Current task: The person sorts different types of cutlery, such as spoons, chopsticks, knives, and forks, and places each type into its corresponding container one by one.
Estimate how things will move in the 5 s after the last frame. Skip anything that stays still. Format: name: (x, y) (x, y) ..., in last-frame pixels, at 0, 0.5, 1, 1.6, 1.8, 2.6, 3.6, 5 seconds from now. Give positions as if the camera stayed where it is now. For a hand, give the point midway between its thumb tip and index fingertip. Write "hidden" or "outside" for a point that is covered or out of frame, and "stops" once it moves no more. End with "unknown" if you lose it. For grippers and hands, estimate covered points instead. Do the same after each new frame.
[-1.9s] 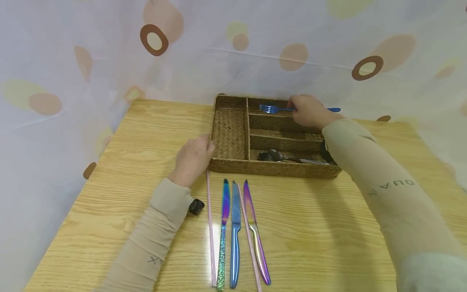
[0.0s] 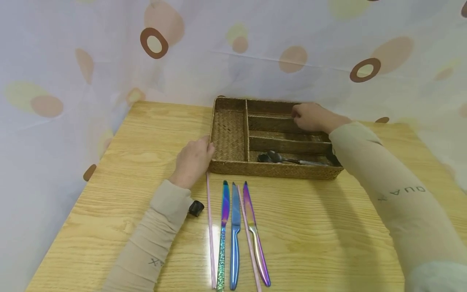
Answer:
purple and gold knife: (254, 231) (254, 231) (254, 231) (254, 231) (254, 231) (253, 232) (264, 232) (291, 180)
right hand: (295, 118) (302, 119) (295, 140) (271, 196) (262, 216) (259, 236) (265, 235) (289, 200)

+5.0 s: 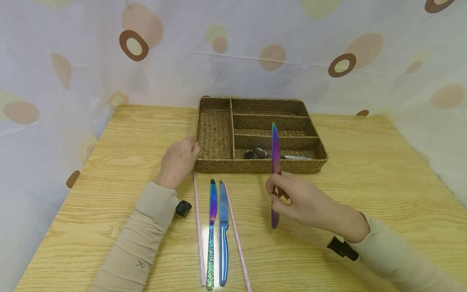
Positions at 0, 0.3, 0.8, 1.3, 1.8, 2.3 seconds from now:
purple and gold knife: (276, 174) (284, 160) (285, 144) (283, 130) (282, 131) (277, 132)
right hand: (275, 194) (284, 177) (288, 156) (289, 131) (286, 131) (281, 131)

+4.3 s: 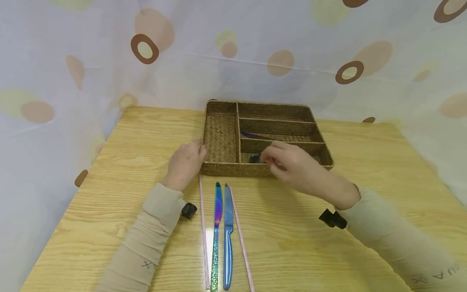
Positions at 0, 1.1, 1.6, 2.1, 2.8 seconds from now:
pink chopstick: (241, 237) (241, 238) (243, 237) (246, 232) (245, 175)
right hand: (269, 162) (251, 245) (255, 247) (256, 245) (254, 188)

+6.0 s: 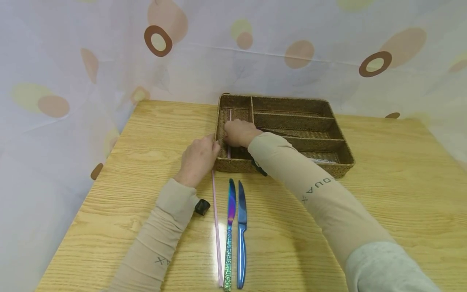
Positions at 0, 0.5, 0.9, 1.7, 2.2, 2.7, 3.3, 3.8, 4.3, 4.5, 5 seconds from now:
blue metal knife: (242, 230) (242, 230) (242, 230) (242, 230) (242, 230) (242, 230) (242, 230) (241, 230) (243, 231) (253, 232) (267, 233)
right hand: (232, 140) (232, 139) (233, 142) (233, 141) (233, 142) (237, 141) (245, 183) (250, 238) (249, 246) (252, 246) (263, 245)

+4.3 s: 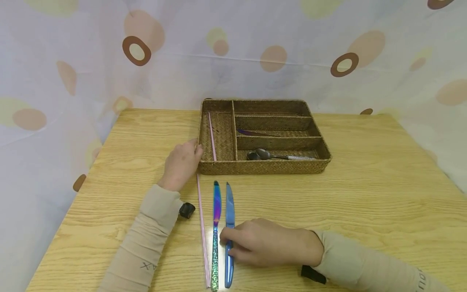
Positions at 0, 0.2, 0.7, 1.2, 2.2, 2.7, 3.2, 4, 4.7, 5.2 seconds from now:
blue metal knife: (230, 231) (239, 231) (253, 230) (259, 230) (262, 194) (275, 150) (291, 131) (283, 126) (279, 134) (278, 136)
right hand: (234, 244) (238, 244) (248, 242) (261, 238) (270, 204) (282, 162) (293, 134) (284, 126) (281, 132) (280, 133)

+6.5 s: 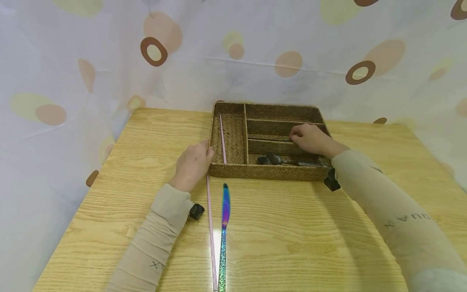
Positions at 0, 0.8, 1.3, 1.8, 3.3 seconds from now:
rainbow knife with speckled handle: (224, 236) (224, 236) (224, 236) (224, 236) (265, 229)
right hand: (292, 138) (272, 168) (237, 232) (231, 246) (278, 233)

